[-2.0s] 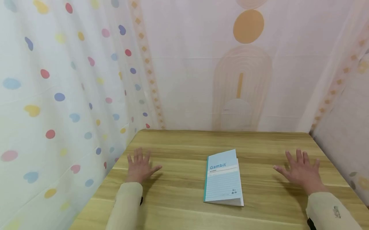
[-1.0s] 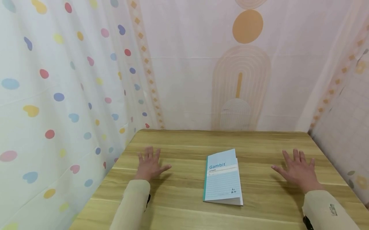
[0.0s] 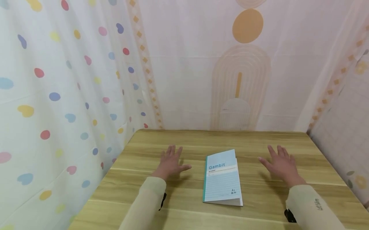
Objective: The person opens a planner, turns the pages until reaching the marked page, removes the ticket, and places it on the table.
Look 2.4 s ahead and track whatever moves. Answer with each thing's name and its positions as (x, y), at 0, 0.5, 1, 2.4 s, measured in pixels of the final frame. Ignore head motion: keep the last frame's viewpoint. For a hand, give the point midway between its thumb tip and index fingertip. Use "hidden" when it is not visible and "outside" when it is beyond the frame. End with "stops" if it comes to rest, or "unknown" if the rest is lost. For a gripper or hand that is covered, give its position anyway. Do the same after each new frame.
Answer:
right hand: (255, 152) (247, 151) (238, 150) (225, 155)

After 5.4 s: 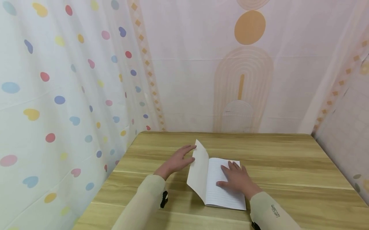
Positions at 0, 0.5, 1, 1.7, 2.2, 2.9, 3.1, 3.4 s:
light blue lined notebook: hidden (212, 183) (217, 186) (218, 187) (218, 187) (218, 187) (218, 187) hidden

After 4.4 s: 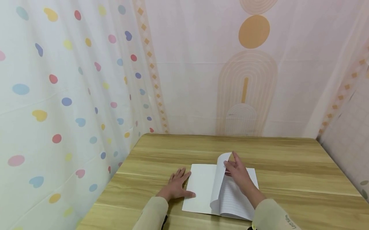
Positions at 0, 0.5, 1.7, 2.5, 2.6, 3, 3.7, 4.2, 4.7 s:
left hand: (184, 182) (181, 174) unknown
right hand: (220, 156) (204, 186) (233, 175) (239, 174) (239, 174) unknown

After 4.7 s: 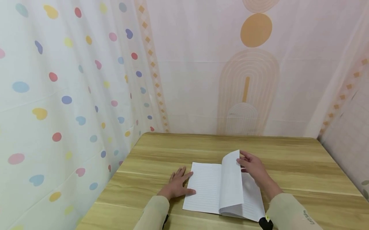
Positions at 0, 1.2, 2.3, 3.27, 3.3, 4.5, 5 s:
right hand: (229, 156) (208, 190) (241, 175) (240, 176) (240, 176) (236, 163) (228, 159)

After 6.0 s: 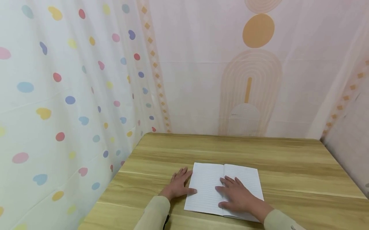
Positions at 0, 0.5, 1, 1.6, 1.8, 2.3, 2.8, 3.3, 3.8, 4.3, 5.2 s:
right hand: (209, 194) (231, 180) (242, 175) (241, 176) (241, 176) (238, 174) (231, 162) (220, 160) (208, 194) stops

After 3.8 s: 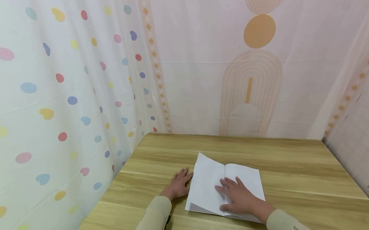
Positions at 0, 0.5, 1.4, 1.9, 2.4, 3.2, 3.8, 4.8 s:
right hand: (209, 194) (210, 198) (211, 196) (238, 178) (243, 176) (239, 175) (237, 161) (210, 184)

